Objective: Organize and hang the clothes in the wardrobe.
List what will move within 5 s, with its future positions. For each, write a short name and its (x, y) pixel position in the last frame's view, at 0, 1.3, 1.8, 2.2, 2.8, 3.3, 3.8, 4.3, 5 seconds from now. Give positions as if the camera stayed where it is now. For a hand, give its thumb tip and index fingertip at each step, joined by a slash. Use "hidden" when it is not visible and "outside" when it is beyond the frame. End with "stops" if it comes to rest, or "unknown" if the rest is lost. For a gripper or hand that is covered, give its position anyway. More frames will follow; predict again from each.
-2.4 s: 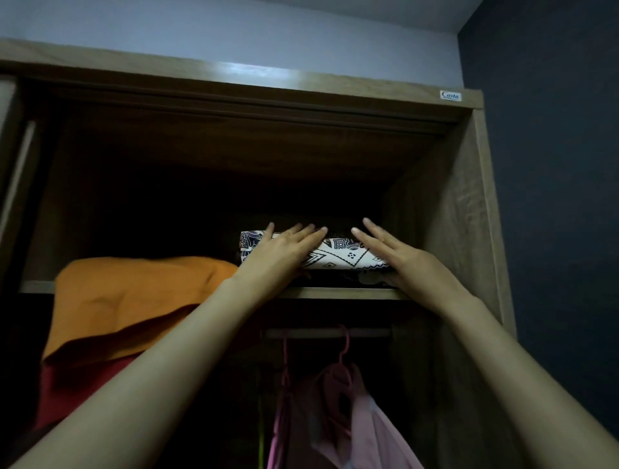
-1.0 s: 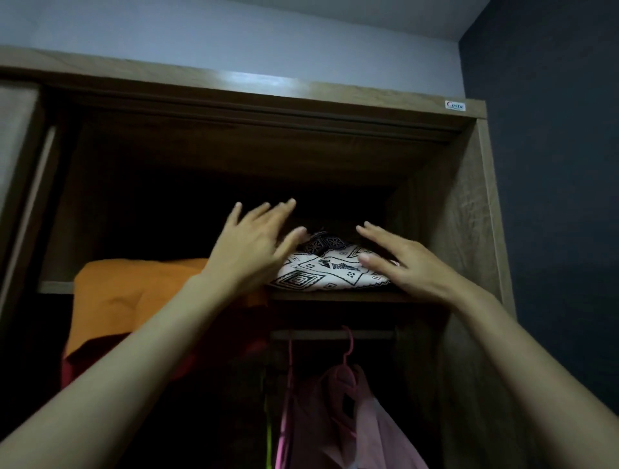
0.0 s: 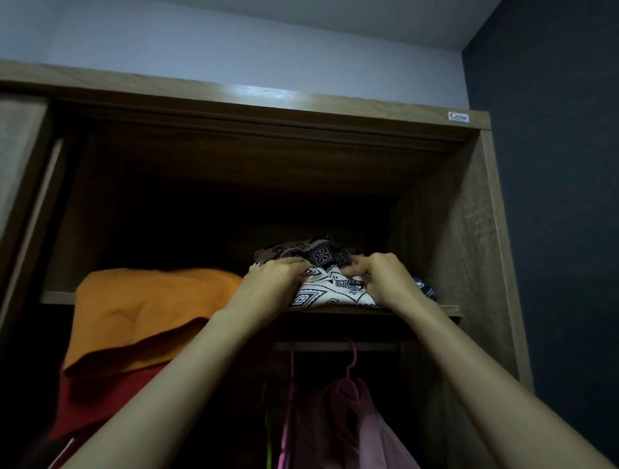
black-and-white patterned garment: (331, 280) (354, 277) (338, 285) stops
orange T-shirt: (143, 311) (143, 311) (166, 312) (138, 318) (139, 310) (147, 303) (124, 292) (140, 292) (139, 288)
left hand: (302, 272)/(307, 268) (301, 292)/(299, 263) (164, 351)/(167, 288) (133, 384)/(144, 291) (125, 334)/(148, 279) (119, 300)/(151, 274) (117, 280)/(145, 258) (139, 327)/(159, 279) (135, 328)/(94, 262)
right hand: (368, 280)/(342, 267) (377, 269)/(371, 252) (215, 299)/(221, 263) (165, 340)/(174, 287) (191, 335)/(181, 284) (206, 322)/(190, 279) (172, 296)/(162, 245) (199, 281)/(162, 256) (184, 278)/(175, 256)

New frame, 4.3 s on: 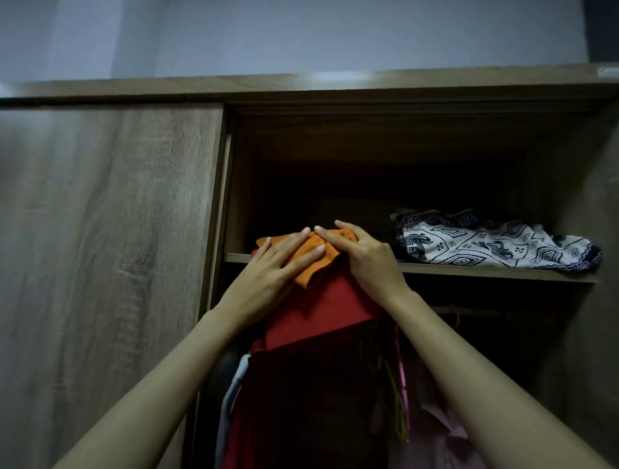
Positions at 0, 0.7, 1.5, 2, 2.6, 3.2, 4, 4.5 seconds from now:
orange T-shirt: (314, 251) (306, 250) (326, 203) (367, 174) (525, 453) outside outside outside
left hand: (305, 279)/(319, 243) (306, 279)/(275, 229) (304, 282)/(292, 244) (305, 282)/(292, 247) (305, 282)/(292, 241) (438, 440)/(374, 356) outside outside
right hand: (344, 245)/(316, 225) (328, 243)/(320, 225) (367, 183)/(359, 167) (453, 103)/(443, 75) (521, 209)/(508, 180) (472, 293)/(455, 266) (530, 433)/(524, 449) outside

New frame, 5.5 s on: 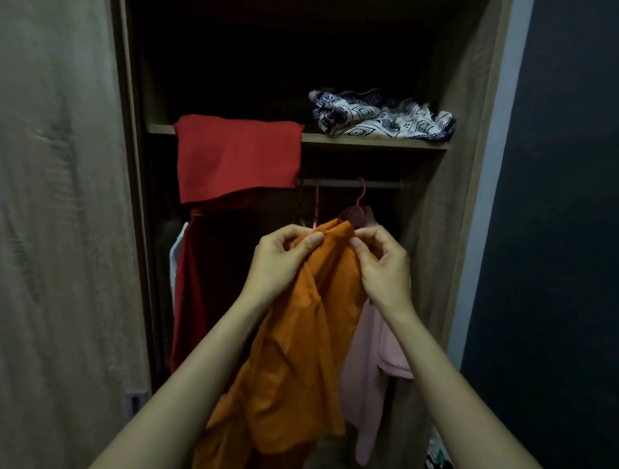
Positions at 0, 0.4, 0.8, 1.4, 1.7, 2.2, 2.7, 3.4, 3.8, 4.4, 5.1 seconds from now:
orange T-shirt: (298, 348) (313, 348) (328, 355) (310, 360) (317, 361) (311, 348) (297, 363) (290, 353) (291, 355) (319, 354) (250, 366)
left hand: (321, 232)/(322, 239) (308, 231)/(313, 249) (323, 246)/(332, 250) (317, 248)/(323, 252) (309, 249)/(316, 255) (258, 249)/(269, 263) (285, 270)/(254, 258) (261, 249)/(261, 254) (242, 260)/(264, 253) (242, 289)/(257, 243) (223, 291)/(233, 241)
right hand: (354, 238)/(349, 236) (339, 238)/(353, 220) (334, 254)/(326, 248) (334, 259)/(324, 250) (339, 256)/(331, 255) (383, 244)/(375, 240) (401, 246)/(388, 243) (362, 253)/(359, 266) (369, 244)/(363, 247) (369, 257)/(366, 256) (326, 253)/(325, 245)

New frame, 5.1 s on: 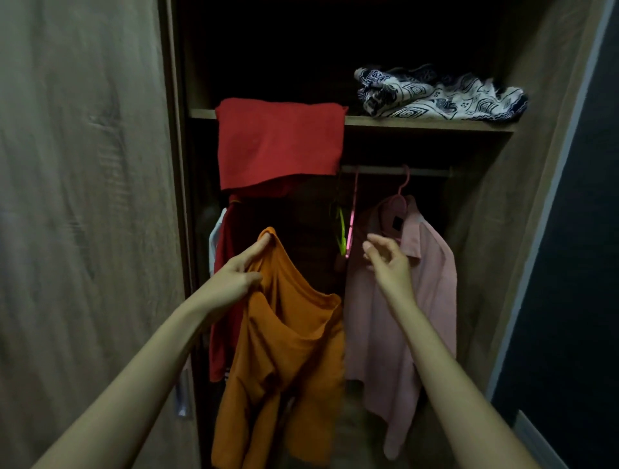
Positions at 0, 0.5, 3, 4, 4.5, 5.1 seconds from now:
orange T-shirt: (285, 358) (251, 332) (352, 394) (332, 375) (375, 383) (329, 359)
bright pink plastic hanger: (351, 224) (339, 223) (585, 434) (498, 367) (479, 352) (431, 289)
left hand: (260, 281)/(271, 230) (238, 267)/(249, 223) (343, 296)/(355, 279) (322, 282)/(349, 258) (363, 287)/(399, 263) (359, 241)/(362, 234)
right hand: (366, 245)/(366, 238) (353, 224)/(368, 218) (588, 430)/(571, 397) (510, 377)/(496, 350) (494, 360)/(481, 349) (476, 309)/(470, 294)

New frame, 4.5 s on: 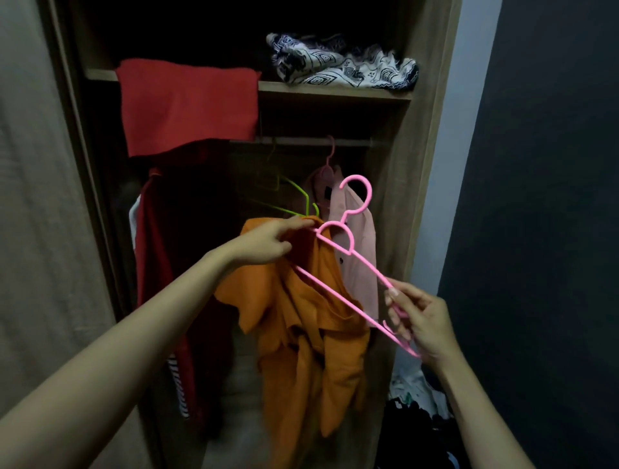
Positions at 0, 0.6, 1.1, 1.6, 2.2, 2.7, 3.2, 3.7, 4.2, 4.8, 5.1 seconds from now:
orange T-shirt: (298, 329) (252, 310) (202, 302) (207, 296) (243, 312) (254, 321) (248, 319) (245, 326) (245, 326) (246, 329) (223, 331)
bright pink plastic hanger: (336, 261) (317, 228) (281, 205) (231, 196) (267, 213) (270, 212) (251, 204) (264, 216) (267, 219) (262, 229) (229, 234)
left hand: (284, 245)/(316, 221) (278, 203)/(282, 197) (243, 186)/(248, 184) (193, 188)/(201, 181) (230, 206)/(235, 197) (232, 203)/(238, 195) (213, 199)/(218, 191) (224, 205)/(232, 201) (214, 212)/(221, 209) (198, 223)/(196, 200) (132, 219)/(108, 187)
right hand: (388, 291)/(380, 285) (377, 253)/(372, 240) (261, 302)/(270, 271) (316, 273)/(323, 272) (319, 235)/(328, 234) (344, 223)/(336, 220) (347, 227)/(342, 220) (321, 231)/(319, 226) (323, 235)/(319, 235) (316, 260)/(308, 263) (266, 268)/(260, 270)

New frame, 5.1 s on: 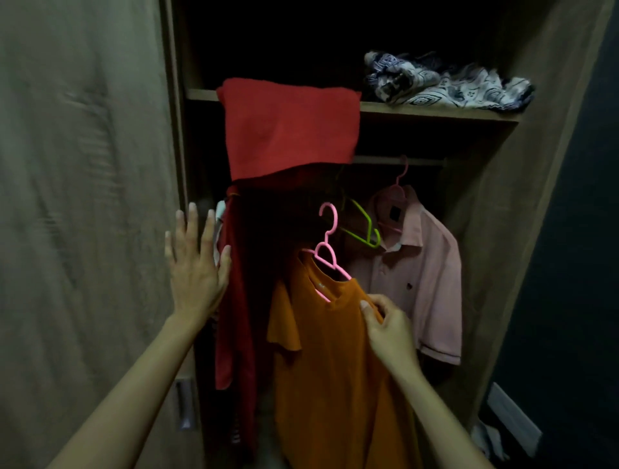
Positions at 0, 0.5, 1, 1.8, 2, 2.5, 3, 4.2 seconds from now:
orange T-shirt: (334, 377) (280, 329) (266, 302) (266, 315) (262, 321) (264, 319) (247, 286) (247, 286)
bright pink plastic hanger: (326, 264) (292, 215) (288, 203) (281, 200) (283, 196) stops
left hand: (226, 245)/(206, 211) (186, 235)/(168, 201) (184, 235)/(168, 202) (183, 236)/(168, 201) (183, 236)/(168, 202) (185, 244)/(170, 209) (254, 179)/(224, 132) (228, 145)/(225, 118)
right hand: (362, 302)/(356, 303) (309, 245)/(311, 244) (288, 226)/(295, 212) (290, 252)/(291, 220) (291, 262)/(289, 228) (287, 265)/(290, 237) (300, 190)/(317, 152) (283, 177)/(274, 99)

